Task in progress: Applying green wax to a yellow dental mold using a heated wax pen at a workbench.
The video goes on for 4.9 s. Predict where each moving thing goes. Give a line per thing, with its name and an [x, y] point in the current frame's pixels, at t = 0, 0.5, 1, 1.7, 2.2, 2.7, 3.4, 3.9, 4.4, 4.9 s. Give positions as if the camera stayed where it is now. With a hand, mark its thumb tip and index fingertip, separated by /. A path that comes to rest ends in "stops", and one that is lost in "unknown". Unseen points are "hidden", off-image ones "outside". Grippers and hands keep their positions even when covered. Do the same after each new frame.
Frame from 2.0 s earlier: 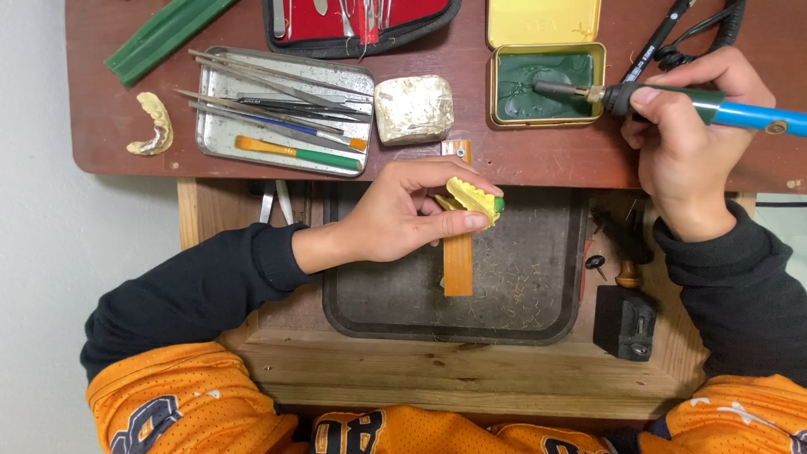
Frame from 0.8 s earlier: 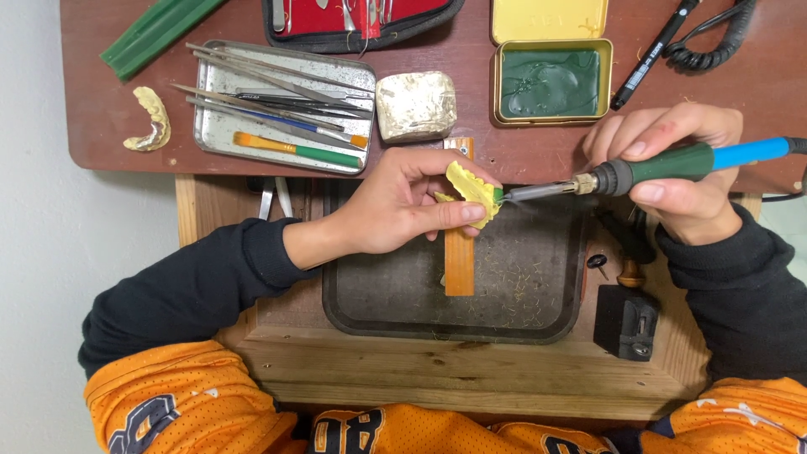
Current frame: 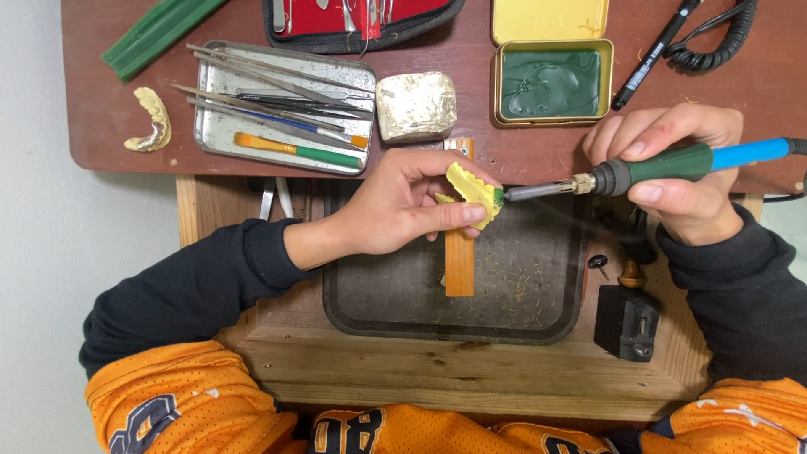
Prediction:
yellow dental mold with green wax: [474, 192] [475, 192] [475, 193] [475, 193] [475, 193] [477, 189] [475, 181] [492, 193] [492, 188] [488, 184]
heated wax pen with green and blue handle: [656, 169] [656, 169] [655, 167] [657, 171] [656, 171] [667, 165] [697, 101] stops
left hand: [480, 215]/[499, 192] [481, 215]/[501, 192] [481, 217]/[501, 191] [481, 215]/[501, 192] [481, 217]/[501, 191] [477, 211]/[500, 154] [472, 193]/[497, 145] [490, 215]/[509, 166] [488, 210]/[499, 160] [484, 204]/[495, 141]
right hand: [634, 191]/[628, 157] [633, 191]/[630, 157] [633, 189]/[632, 155] [634, 191]/[630, 157] [635, 193]/[631, 159] [653, 182]/[647, 155] [682, 90]/[694, 89] [660, 78]/[673, 81] [657, 80]/[670, 86] [661, 74]/[669, 83]

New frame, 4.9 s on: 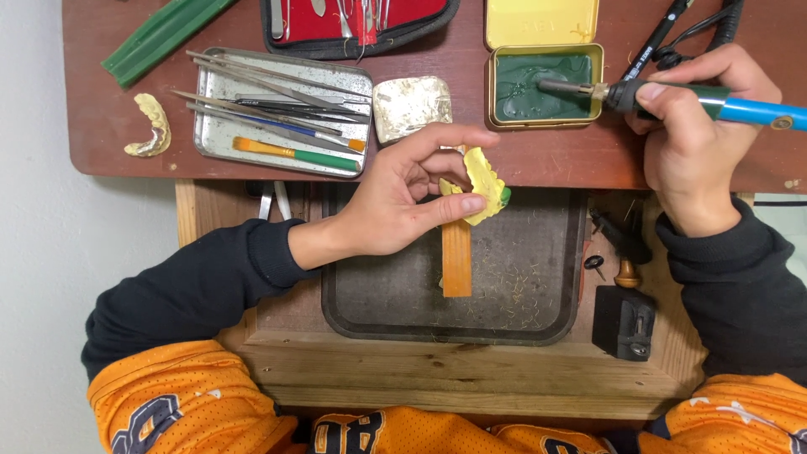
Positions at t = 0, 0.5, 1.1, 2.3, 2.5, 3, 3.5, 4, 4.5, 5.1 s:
yellow dental mold with green wax: [483, 185] [475, 184] [471, 182] [470, 186] [470, 185] [470, 185] [471, 185] [471, 185] [470, 183] [460, 188]
heated wax pen with green and blue handle: [681, 101] [694, 106] [653, 160] [646, 164] [646, 164] [646, 164] [645, 165] [645, 164] [649, 164] [661, 156]
left hand: [479, 204]/[489, 142] [474, 200]/[474, 148] [468, 197]/[470, 150] [469, 201]/[469, 157] [469, 199]/[469, 155] [469, 201]/[469, 157] [469, 201]/[469, 157] [469, 201]/[469, 157] [468, 198]/[469, 152] [451, 184]/[481, 129]
right hand: [651, 77]/[659, 85] [673, 93]/[685, 92] [638, 175]/[632, 145] [625, 182]/[626, 149] [625, 181]/[624, 149] [626, 181]/[626, 149] [624, 182]/[625, 150] [625, 181]/[626, 149] [629, 182]/[631, 149] [649, 173]/[646, 142]

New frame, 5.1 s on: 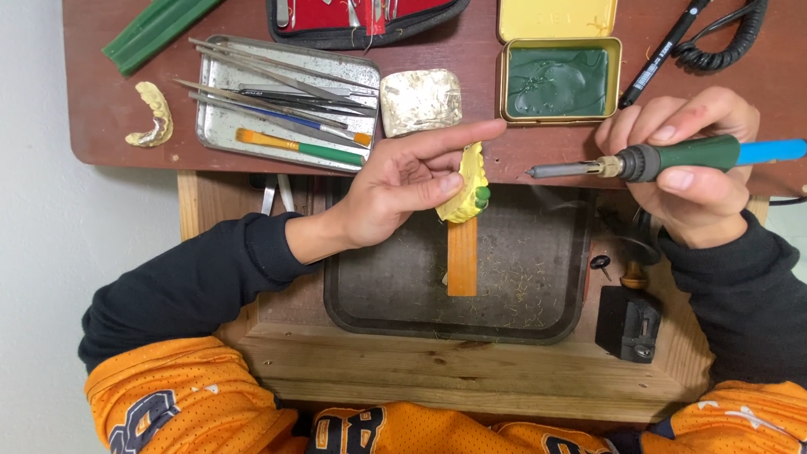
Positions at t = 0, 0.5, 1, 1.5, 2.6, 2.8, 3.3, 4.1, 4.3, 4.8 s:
yellow dental mold with green wax: [469, 187] [468, 188] [485, 178] stops
heated wax pen with green and blue handle: [678, 158] [689, 148] [699, 103] [696, 101] [680, 159] [664, 164] stops
left hand: [460, 182]/[492, 126] [462, 185]/[495, 130] [484, 199]/[494, 123] [488, 198]/[502, 139] [478, 189]/[497, 132] stops
right hand: [665, 175]/[663, 143] [680, 163]/[684, 132] [681, 89]/[697, 90] [668, 84]/[685, 88] [663, 175]/[658, 144] [646, 179]/[643, 148] [642, 179]/[639, 148] stops

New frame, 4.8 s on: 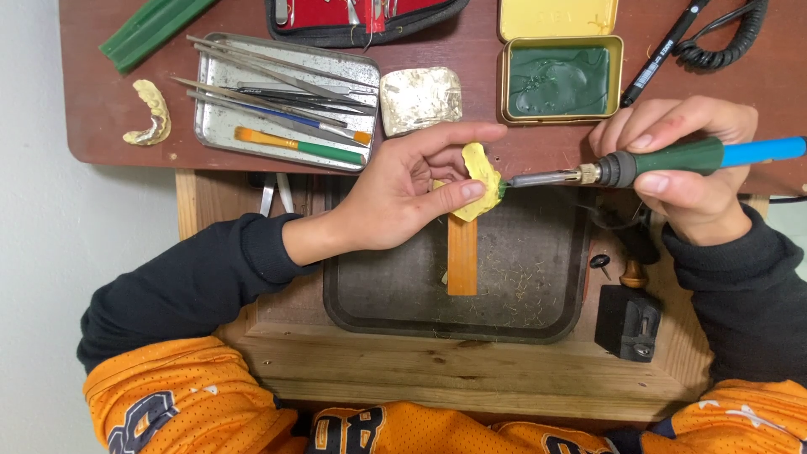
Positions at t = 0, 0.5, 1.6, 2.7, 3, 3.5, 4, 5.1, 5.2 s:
yellow dental mold with green wax: [483, 182] [484, 181] [481, 182] [490, 203] [490, 201] [481, 205] [473, 213] [484, 184] [485, 182]
heated wax pen with green and blue handle: [661, 163] [662, 164] [683, 154] [696, 138] [697, 137] [697, 137] [697, 136] [685, 107] [685, 107]
left hand: [479, 190]/[498, 132] [479, 190]/[498, 131] [479, 195]/[494, 119] [484, 222]/[487, 204] [485, 220]/[492, 209] [483, 225]/[476, 205] [484, 244]/[463, 204] [481, 201]/[490, 146] [481, 197]/[490, 145]
right hand: [640, 181]/[640, 148] [639, 178]/[639, 148] [673, 171]/[666, 137] [689, 146]/[688, 120] [689, 146]/[689, 118] [689, 143]/[686, 118] [691, 145]/[688, 117] [648, 85]/[656, 89] [646, 87]/[659, 90]

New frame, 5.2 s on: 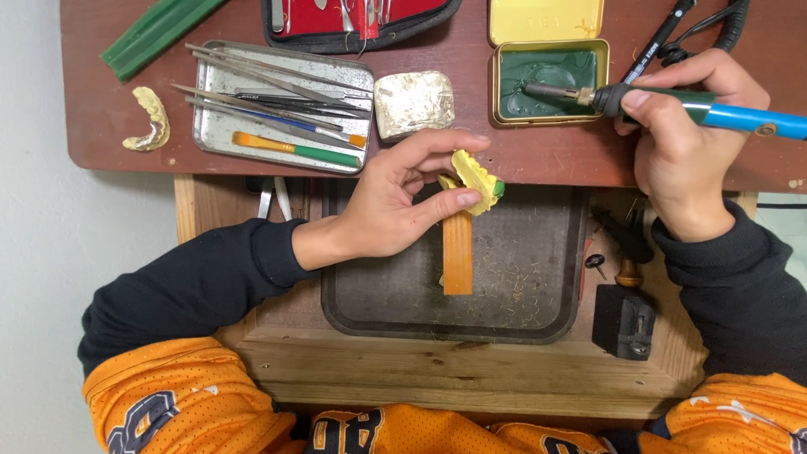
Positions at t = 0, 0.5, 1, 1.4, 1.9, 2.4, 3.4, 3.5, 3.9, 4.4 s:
heated wax pen with green and blue handle: [671, 107] [673, 108] [673, 108] [677, 109] [656, 158] [650, 159] [648, 159] [649, 159] [656, 161] [654, 163]
left hand: [473, 197]/[481, 145] [473, 196]/[477, 141] [475, 195]/[485, 143] [474, 192]/[484, 136] [469, 181]/[483, 125] [469, 184]/[483, 128] [470, 188]/[484, 129] [470, 186]/[484, 130] [474, 202]/[467, 157] [476, 205]/[472, 167]
right hand: [633, 88]/[645, 91] [632, 87]/[644, 93] [632, 85]/[643, 91] [640, 90]/[653, 93] [641, 171]/[637, 141] [630, 174]/[633, 142] [628, 173]/[632, 141] [630, 171]/[632, 142] [643, 171]/[640, 146] [637, 177]/[638, 149]

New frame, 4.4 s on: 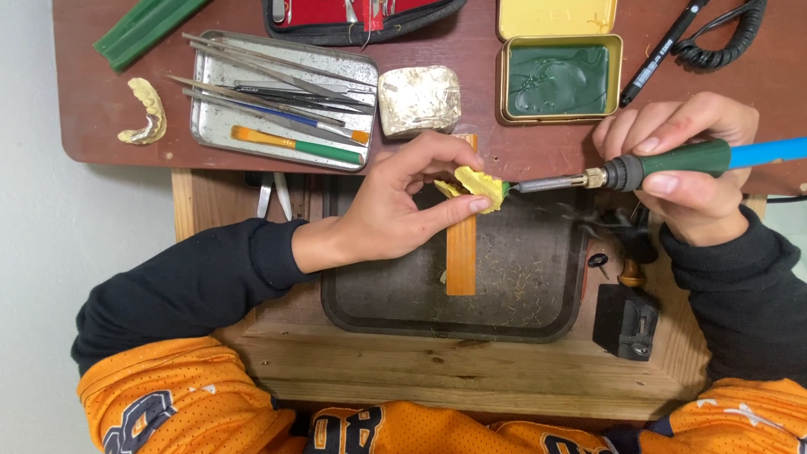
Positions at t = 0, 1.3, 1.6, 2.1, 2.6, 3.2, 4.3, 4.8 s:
heated wax pen with green and blue handle: [666, 165] [665, 165] [665, 165] [664, 167] [666, 166] [693, 147] [692, 137] [693, 137]
left hand: [481, 205]/[479, 166] [481, 206]/[481, 171] [481, 206]/[481, 171] [481, 206]/[481, 171] [480, 206]/[480, 171] [474, 206]/[476, 159] [465, 178]/[467, 135] [459, 183]/[475, 155]
right hand: [649, 179]/[650, 150] [646, 180]/[644, 151] [645, 180]/[644, 151] [646, 180]/[644, 151] [647, 183]/[647, 151] [687, 160]/[679, 131] [688, 142]/[680, 115] [690, 144]/[683, 117]

